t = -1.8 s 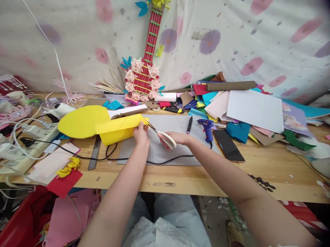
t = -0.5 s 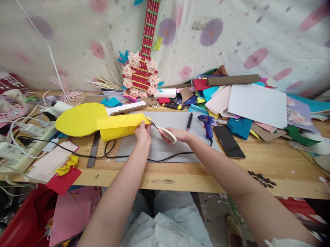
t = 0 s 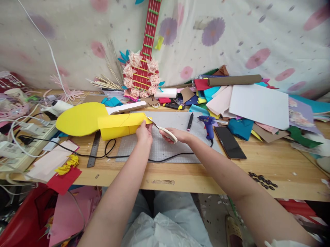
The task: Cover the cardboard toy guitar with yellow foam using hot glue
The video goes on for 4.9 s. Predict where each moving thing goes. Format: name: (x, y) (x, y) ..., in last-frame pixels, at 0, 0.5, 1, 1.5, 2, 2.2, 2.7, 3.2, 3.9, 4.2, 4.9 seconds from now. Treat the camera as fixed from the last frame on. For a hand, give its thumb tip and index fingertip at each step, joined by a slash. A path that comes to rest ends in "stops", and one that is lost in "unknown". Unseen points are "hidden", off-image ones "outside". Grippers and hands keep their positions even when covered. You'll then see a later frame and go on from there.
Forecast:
yellow foam sheet: (122, 126) (122, 126) (127, 128) (145, 129) (143, 121) (146, 121) (135, 111) (129, 113) (130, 117) (126, 115) (112, 100)
white-handled scissors: (163, 132) (164, 130) (163, 112) (172, 109) (180, 106) (181, 110) (170, 102) (177, 106) (171, 123) (171, 123) (169, 127)
left hand: (145, 121)/(144, 118) (144, 121)/(144, 120) (154, 124)/(151, 121) (125, 135)/(130, 134) (130, 130)/(127, 122) (136, 131)/(132, 123) (136, 127)/(136, 124) (138, 127)/(131, 123) (134, 129)/(130, 126) (136, 127)/(135, 127) (128, 123)/(128, 125)
right hand: (158, 133)/(164, 136) (160, 132)/(164, 136) (150, 116)/(158, 117) unknown

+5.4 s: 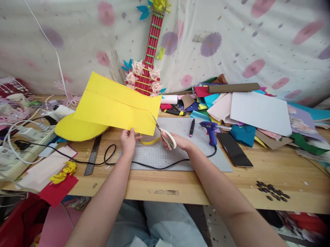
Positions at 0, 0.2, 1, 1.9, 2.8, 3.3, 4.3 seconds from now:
yellow foam sheet: (119, 104) (121, 105) (122, 108) (129, 109) (133, 109) (140, 113) (143, 115)
white-handled scissors: (164, 134) (164, 134) (164, 135) (168, 134) (170, 133) (174, 135) (176, 134)
left hand: (133, 127)/(133, 130) (135, 127)/(134, 129) (135, 128)/(134, 130) (140, 131)/(138, 133) (142, 132)/(139, 132) (145, 134)/(141, 133) (146, 136)/(143, 134)
right hand: (160, 131)/(162, 141) (160, 131)/(161, 140) (160, 134)/(163, 141) (165, 131)/(165, 140) (168, 133)/(170, 139) (174, 135)/(173, 141) (177, 137)/(179, 142)

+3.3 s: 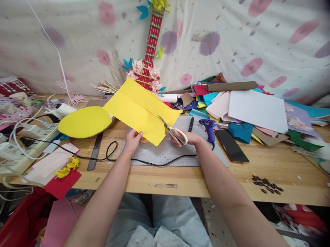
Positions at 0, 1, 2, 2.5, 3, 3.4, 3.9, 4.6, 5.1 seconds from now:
yellow foam sheet: (140, 110) (143, 113) (143, 112) (142, 112) (146, 113) (146, 115) (147, 117) (149, 121) (154, 133)
left hand: (145, 131)/(141, 131) (146, 133)/(143, 131) (146, 133)/(143, 131) (146, 133)/(143, 131) (148, 135)/(146, 133) (149, 135)/(146, 133) (150, 137)/(148, 134) (152, 139)/(149, 136) (141, 131)/(140, 129)
right hand: (173, 131)/(172, 138) (176, 133)/(178, 139) (175, 135)/(177, 139) (174, 137)/(179, 138) (176, 135)/(177, 141) (174, 134)/(175, 138) (174, 134)/(175, 138) (171, 133)/(174, 135) (177, 136)/(178, 141)

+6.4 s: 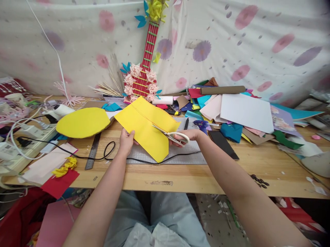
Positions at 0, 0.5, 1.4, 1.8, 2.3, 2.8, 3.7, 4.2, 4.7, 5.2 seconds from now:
yellow foam sheet: (146, 126) (145, 125) (144, 124) (146, 124) (142, 123) (143, 125) (150, 126) (151, 129) (152, 130) (154, 137)
white-handled scissors: (172, 135) (169, 132) (167, 129) (165, 127) (162, 126) (164, 128) (168, 132) (167, 131) stops
left hand: (136, 130)/(131, 128) (136, 131)/(132, 128) (134, 130)/(131, 128) (134, 130)/(131, 127) (133, 129)/(129, 128) (133, 130)/(130, 129) (144, 132)/(138, 130) (144, 132)/(139, 131) (145, 133)/(140, 132) (150, 137)/(145, 136)
right hand: (174, 136)/(172, 146) (168, 134)/(173, 143) (164, 131)/(171, 140) (163, 129)/(170, 138) (161, 129)/(166, 134) (163, 132)/(169, 134) (169, 133)/(171, 142) (166, 136)/(167, 139) (165, 137)/(164, 139) (163, 132)/(158, 133)

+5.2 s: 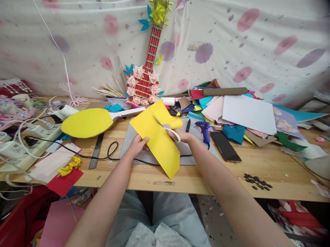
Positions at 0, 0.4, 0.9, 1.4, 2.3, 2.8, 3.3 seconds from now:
yellow foam sheet: (156, 138) (157, 140) (160, 147) (163, 151) (161, 152) hidden hidden
white-handled scissors: (168, 130) (167, 131) (169, 133) (168, 131) (165, 129) (159, 137) (166, 131)
wide yellow foam strip: hidden hidden (173, 126) (173, 125) (168, 118) stops
left hand: (152, 137)/(148, 136) (153, 139)/(149, 137) (144, 130)/(142, 131) (147, 133)/(146, 133) (144, 133)/(142, 132) unknown
right hand: (165, 132)/(160, 134) (167, 135)/(160, 133) (169, 136)/(165, 139) unknown

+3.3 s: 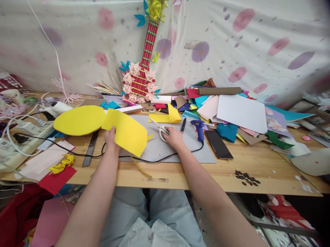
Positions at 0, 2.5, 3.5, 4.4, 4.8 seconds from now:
cardboard guitar with yellow body: (88, 119) hidden (119, 121) (123, 129) (121, 129)
right hand: (162, 134)/(164, 130) (172, 122)/(169, 122) (163, 133)/(164, 127) (175, 122)/(171, 118) (177, 126)/(177, 122)

